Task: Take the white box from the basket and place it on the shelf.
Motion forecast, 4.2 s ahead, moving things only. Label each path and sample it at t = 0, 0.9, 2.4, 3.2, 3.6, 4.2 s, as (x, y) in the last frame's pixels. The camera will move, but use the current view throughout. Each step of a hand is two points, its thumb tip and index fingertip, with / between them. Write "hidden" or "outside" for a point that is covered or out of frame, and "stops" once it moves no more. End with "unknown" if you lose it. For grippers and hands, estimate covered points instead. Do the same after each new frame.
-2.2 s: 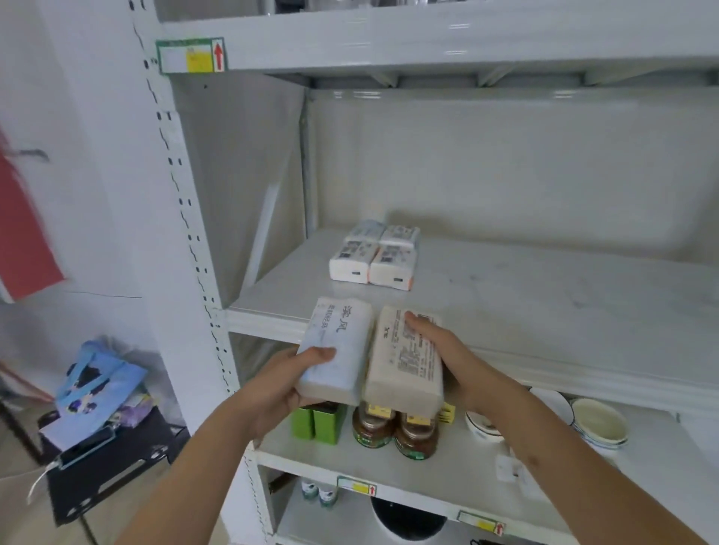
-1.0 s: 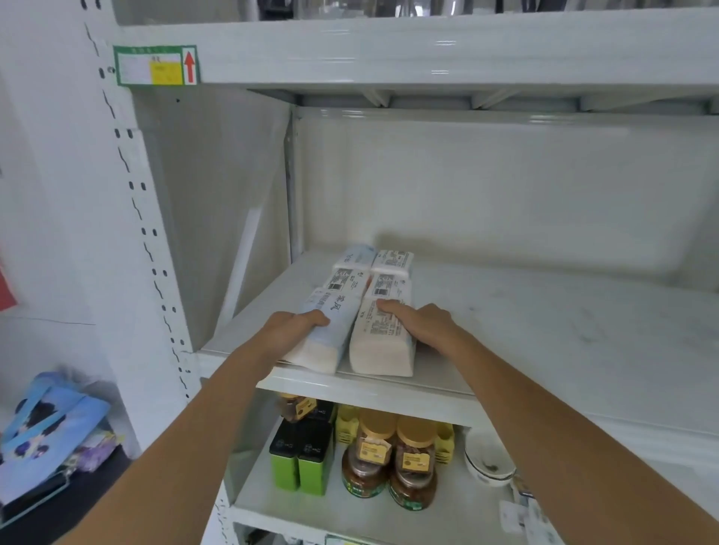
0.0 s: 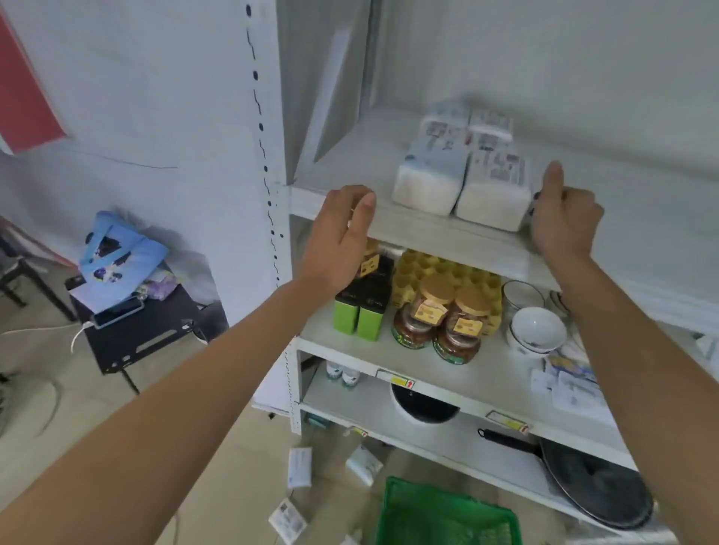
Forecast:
small white tissue pack with orange mark: (288, 520) (288, 520) (276, 542) (292, 456) (279, 400) (320, 319)
small white tissue pack with barcode: (352, 539) (352, 539) outside (346, 469) (358, 413) (429, 348)
left hand: (365, 196)/(373, 197) (294, 519)/(289, 527) outside (297, 484)/(290, 467) (291, 431)/(289, 411) (328, 355)/(330, 333)
right hand: (567, 158)/(530, 208) (355, 539)/outside outside (337, 454)/(342, 458) (344, 397)/(354, 394) (422, 315)/(423, 319)

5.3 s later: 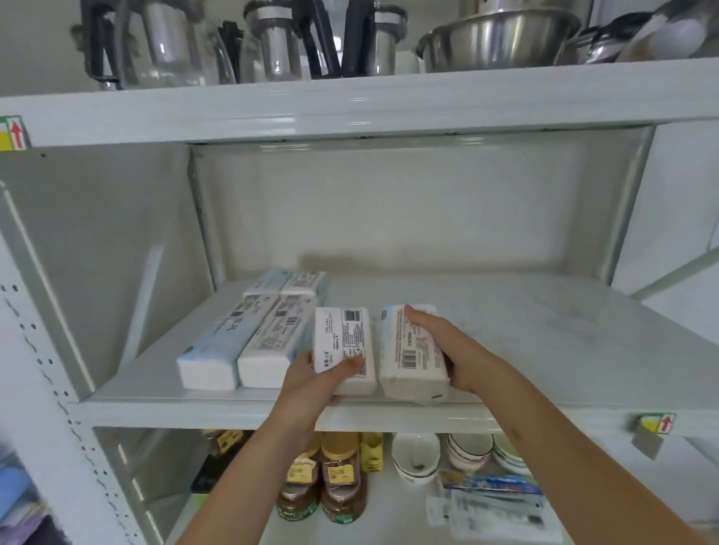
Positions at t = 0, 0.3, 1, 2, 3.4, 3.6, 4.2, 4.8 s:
small white tissue pack with orange mark: (344, 348) (346, 342) (338, 340) (342, 297) (336, 296) stops
small white tissue pack with barcode: (411, 352) (399, 343) (397, 338) (374, 301) (377, 296) stops
left hand: (362, 360)/(349, 348) (362, 346)/(346, 338) (320, 360)/(332, 336) (321, 300)/(327, 293) (223, 474)/(212, 460) (170, 538)/(169, 506) outside outside
right hand: (404, 310)/(397, 327) (386, 310)/(388, 327) (394, 359)/(396, 316) (371, 317)/(387, 284) (318, 420)/(334, 396) (295, 460)/(314, 430) outside outside

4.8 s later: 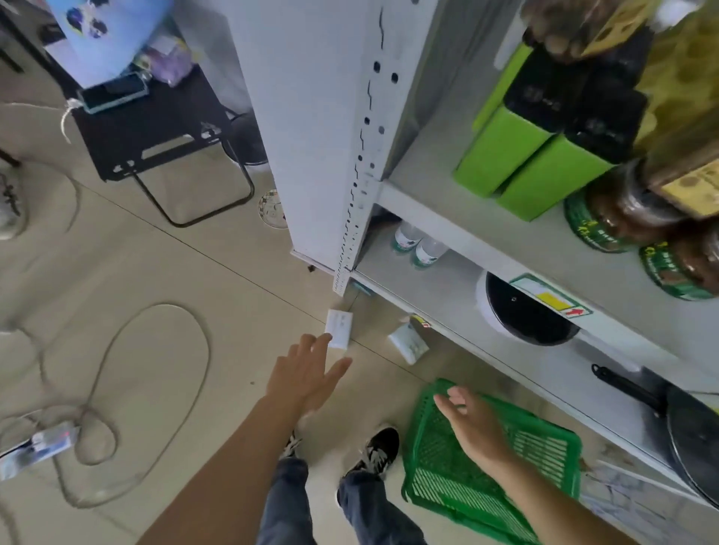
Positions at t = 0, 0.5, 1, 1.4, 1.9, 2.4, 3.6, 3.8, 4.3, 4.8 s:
small pale-blue tissue pack: (338, 328) (338, 328) (338, 329) (339, 335) (319, 365) (311, 343) (234, 98) (296, 83) hidden hidden
small white-green tissue pack: (409, 343) (409, 343) (404, 342) (398, 357) (376, 372) (363, 339) (466, 164) (611, 175) hidden hidden
left hand: (347, 355)/(328, 332) (332, 356)/(319, 345) (338, 343)/(320, 331) (348, 350)/(331, 343) (327, 380)/(304, 369) (324, 363)/(305, 349) (261, 160)/(266, 146) (341, 152)/(319, 125) unknown
right hand: (434, 397)/(443, 396) (392, 372)/(401, 371) (398, 337)/(419, 326) (386, 347)/(407, 346) (364, 362)/(373, 367) (344, 330)/(354, 331) (396, 48)/(441, 136) (574, 59)/(542, 132) unknown

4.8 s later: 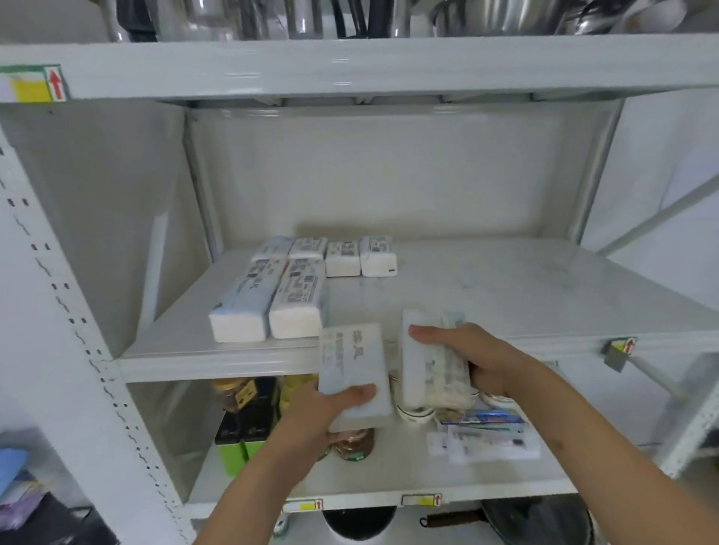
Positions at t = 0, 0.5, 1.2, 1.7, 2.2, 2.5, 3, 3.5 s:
small pale-blue tissue pack: (354, 374) (386, 266) (364, 283) (357, 282) (351, 274) (350, 272) stops
small white-green tissue pack: (435, 360) (446, 269) (399, 280) (398, 280) (387, 272) (385, 268) (382, 271) (382, 261)
left hand: (377, 395)/(362, 373) (411, 284)/(391, 271) (366, 269)/(343, 260) (356, 294)/(336, 276) (349, 286)/(335, 266) (348, 283)/(334, 265) (240, 265)/(234, 283) (230, 272)/(236, 275)
right hand: (412, 339)/(412, 338) (429, 249)/(433, 254) (393, 261)/(402, 264) (401, 303)/(405, 279) (389, 290)/(394, 270) (389, 286)/(393, 269) (392, 248)/(392, 263) (304, 332)/(328, 328)

